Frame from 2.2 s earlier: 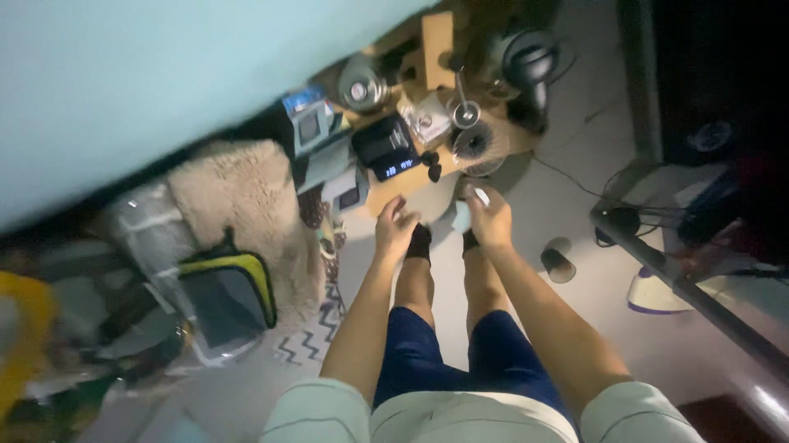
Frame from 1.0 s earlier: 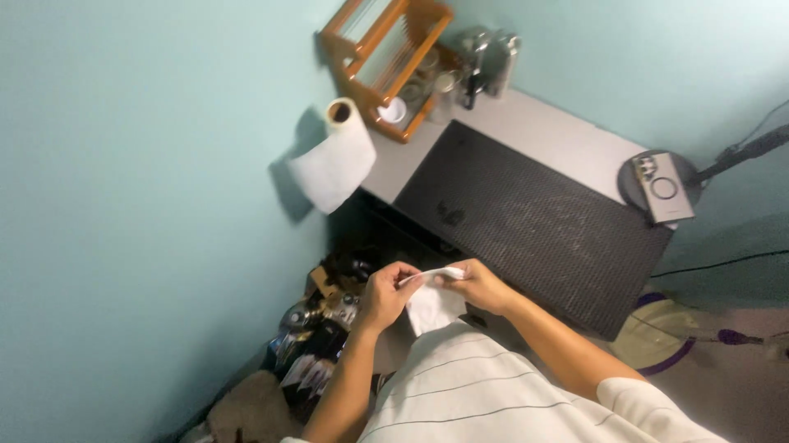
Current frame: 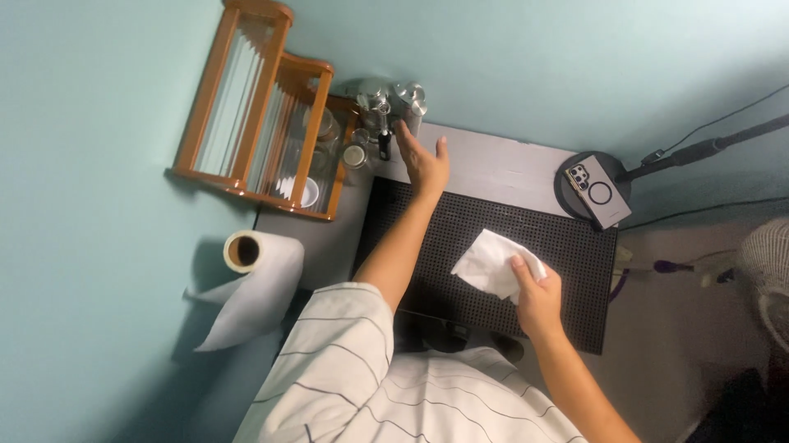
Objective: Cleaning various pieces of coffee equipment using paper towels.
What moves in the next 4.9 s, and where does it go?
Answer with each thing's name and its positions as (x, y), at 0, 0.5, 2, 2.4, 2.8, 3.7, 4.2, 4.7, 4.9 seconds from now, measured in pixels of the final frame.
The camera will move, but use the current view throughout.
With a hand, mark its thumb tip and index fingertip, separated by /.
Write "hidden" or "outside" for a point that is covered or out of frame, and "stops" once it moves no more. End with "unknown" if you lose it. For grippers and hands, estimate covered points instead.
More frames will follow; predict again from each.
white paper towel sheet: (496, 265) (498, 250) outside outside outside outside outside outside outside
steel hand-crank coffee grinder: (411, 108) (418, 105) (472, 381) (435, 401) outside outside outside outside outside
left hand: (445, 139)/(402, 121) (433, 109)/(402, 101) outside/(499, 420) outside outside outside outside outside outside
right hand: (515, 261)/(508, 256) (520, 245)/(512, 240) outside outside outside outside outside outside outside

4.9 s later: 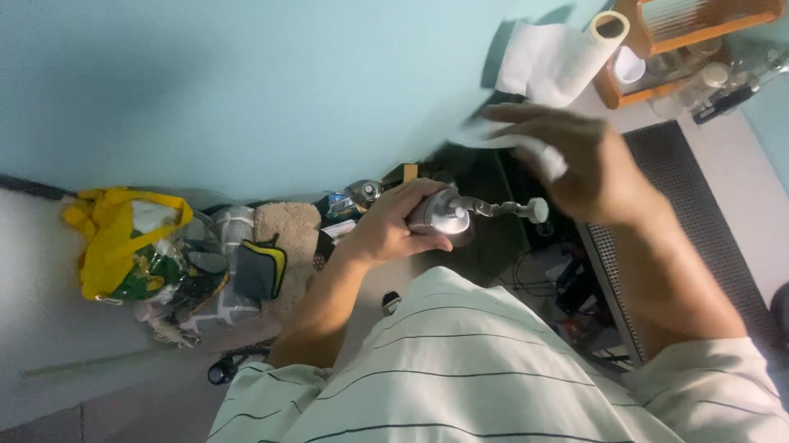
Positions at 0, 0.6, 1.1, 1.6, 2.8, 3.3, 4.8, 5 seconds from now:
white paper towel sheet: (512, 140) (494, 155) (430, 141) (495, 127) (356, 169) (392, 163) (423, 205) (404, 245)
steel hand-crank coffee grinder: (440, 213) (410, 203) (421, 242) (402, 205) (390, 215) (391, 205) (391, 192) (386, 194)
left hand: (451, 252)/(446, 192) (427, 219)/(421, 176) (413, 229)/(455, 208) (366, 163)/(398, 142) (342, 144)/(352, 138) (350, 149)/(353, 145) (362, 146)/(338, 142) (360, 154)/(336, 142)
right hand: (522, 169)/(487, 151) (506, 160)/(497, 131) (468, 132)/(444, 122) (504, 146)/(503, 106) (388, 198)/(366, 168) (404, 193)/(384, 171) (426, 192)/(398, 187) (425, 208)/(393, 218)

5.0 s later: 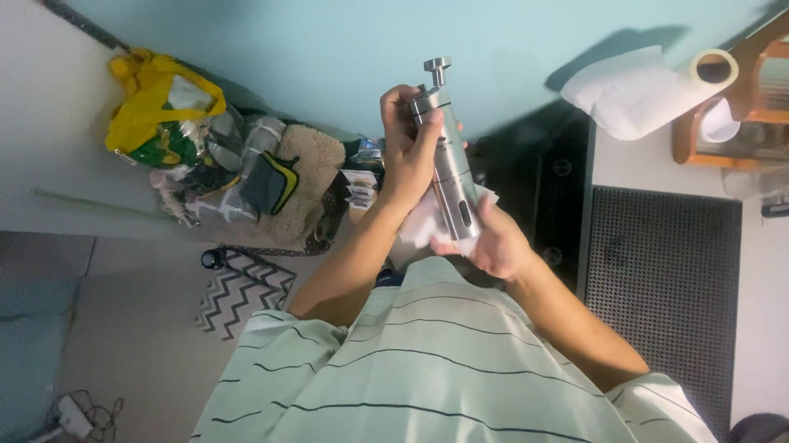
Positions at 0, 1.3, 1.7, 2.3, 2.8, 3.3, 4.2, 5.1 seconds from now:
white paper towel sheet: (444, 224) (410, 232) (430, 191) (413, 220) (414, 229) (403, 226) (467, 199) (401, 200)
steel hand-crank coffee grinder: (448, 166) (423, 163) (382, 110) (409, 146) (422, 159) (418, 168) (435, 146) (367, 132)
left hand: (441, 115)/(418, 91) (421, 102)/(398, 70) (347, 75)/(372, 61) (384, 106)/(370, 76) (418, 130)/(389, 88) (415, 118)/(397, 85) (416, 95)/(393, 54) (325, 113)/(376, 108)
right hand: (483, 196)/(441, 192) (427, 242)/(414, 214) (418, 237)/(433, 199) (416, 233)/(425, 201) (421, 238)/(425, 212) (436, 206)/(410, 187) (431, 211)/(465, 160) (418, 251)/(396, 214)

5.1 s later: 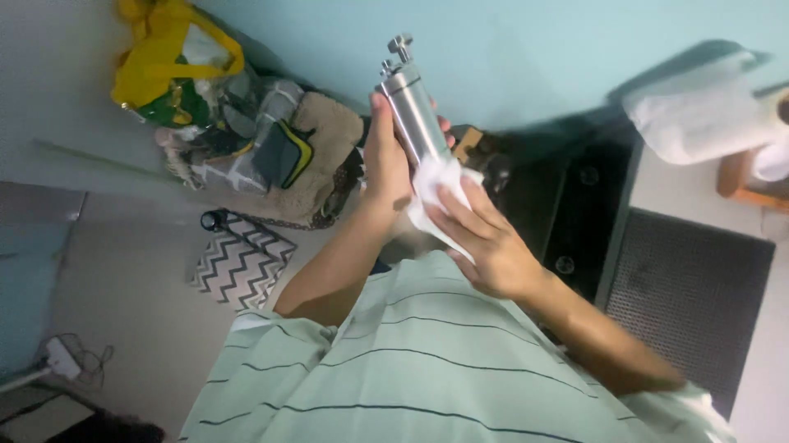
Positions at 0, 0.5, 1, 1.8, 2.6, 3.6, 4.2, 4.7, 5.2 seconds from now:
white paper towel sheet: (440, 199) (429, 151) (400, 187) (384, 214) (397, 217) (405, 221) (426, 221) (553, 278) (732, 372)
steel hand-crank coffee grinder: (415, 123) (256, 57) (271, 71) (365, 166) (376, 184) (386, 176) (386, 176) hidden hidden
left hand: (374, 97)/(426, 95) (231, 68)/(282, 19) (318, 130)/(314, 99) (379, 216)/(378, 202) (388, 222)/(384, 208) (372, 232)/(365, 212) (392, 191)/(399, 176) (524, 243)/(539, 226) (715, 332)/(736, 316)
right hand: (450, 254)/(433, 214) (466, 155)/(452, 143) (413, 169)/(406, 175) (375, 211)/(385, 201) (390, 218)/(395, 210) (399, 216)/(409, 209) (449, 211)/(437, 212) (583, 295)/(570, 280) (768, 407)/(750, 375)

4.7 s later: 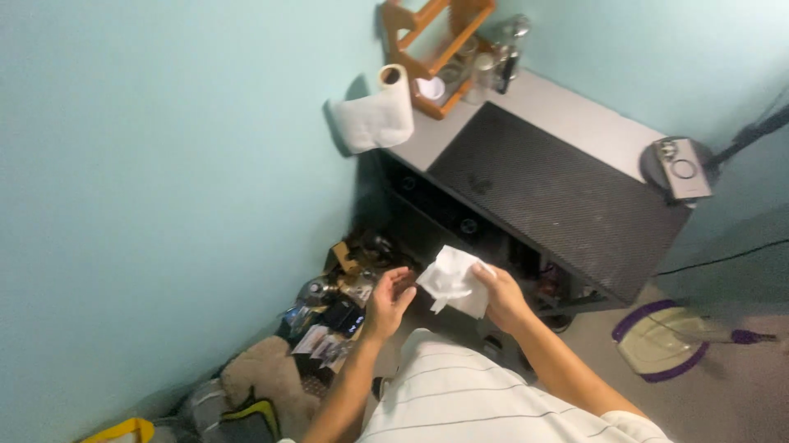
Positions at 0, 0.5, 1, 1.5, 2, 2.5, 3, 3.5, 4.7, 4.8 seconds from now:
white paper towel sheet: (454, 281) (580, 188) (619, 145) (607, 128) (640, 131) (599, 146) (645, 153) (636, 160) (414, 196) (422, 187)
tall clear drinking glass: (480, 78) (480, 78) (480, 78) (513, 94) (516, 110) (576, 119) (570, 150) (554, 218) (394, 166) (401, 168)
left hand: (414, 289)/(407, 269) (537, 190)/(532, 169) (548, 88)/(527, 57) (543, 77)/(515, 61) (526, 58)/(523, 63) (619, 56)/(605, 67) (653, 106)/(627, 81) (611, 211)/(630, 204) (371, 181)/(392, 153) (398, 180)/(412, 149)
right hand: (475, 265)/(462, 266) (614, 178)/(588, 175) (652, 133)/(628, 133) (642, 116)/(618, 122) (657, 130)/(642, 129) (604, 147)/(585, 160) (647, 161)/(626, 150) (655, 200)/(645, 193) (418, 272)/(410, 205) (432, 244)/(417, 179)

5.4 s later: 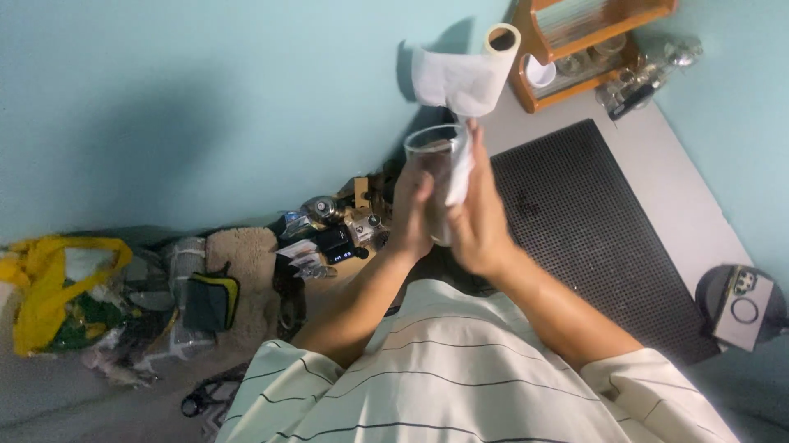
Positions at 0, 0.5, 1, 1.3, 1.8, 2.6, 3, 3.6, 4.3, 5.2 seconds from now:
white paper towel sheet: (460, 170) (418, 198) (400, 194) (380, 205) (410, 204) (431, 215) (429, 224) (410, 203) (435, 231) (449, 238)
tall clear drinking glass: (436, 176) (404, 170) (386, 190) (387, 207) (409, 210) (431, 189) (422, 189) (421, 192) (430, 235) (430, 281)
left hand: (424, 178)/(444, 132) (402, 172)/(411, 139) (354, 180)/(392, 153) (371, 201)/(393, 187) (396, 198)/(417, 190) (414, 184)/(432, 162) (402, 179)/(412, 152) (404, 187)/(427, 171) (448, 273)/(442, 214) (397, 313)/(428, 308)
right hand: (461, 205)/(481, 128) (413, 221)/(436, 162) (394, 213)/(416, 151) (381, 232)/(409, 179) (407, 230)/(437, 173) (434, 230)/(454, 174) (431, 234)/(453, 178) (408, 225)/(439, 178) (437, 223)/(446, 235) (447, 224)/(453, 239)

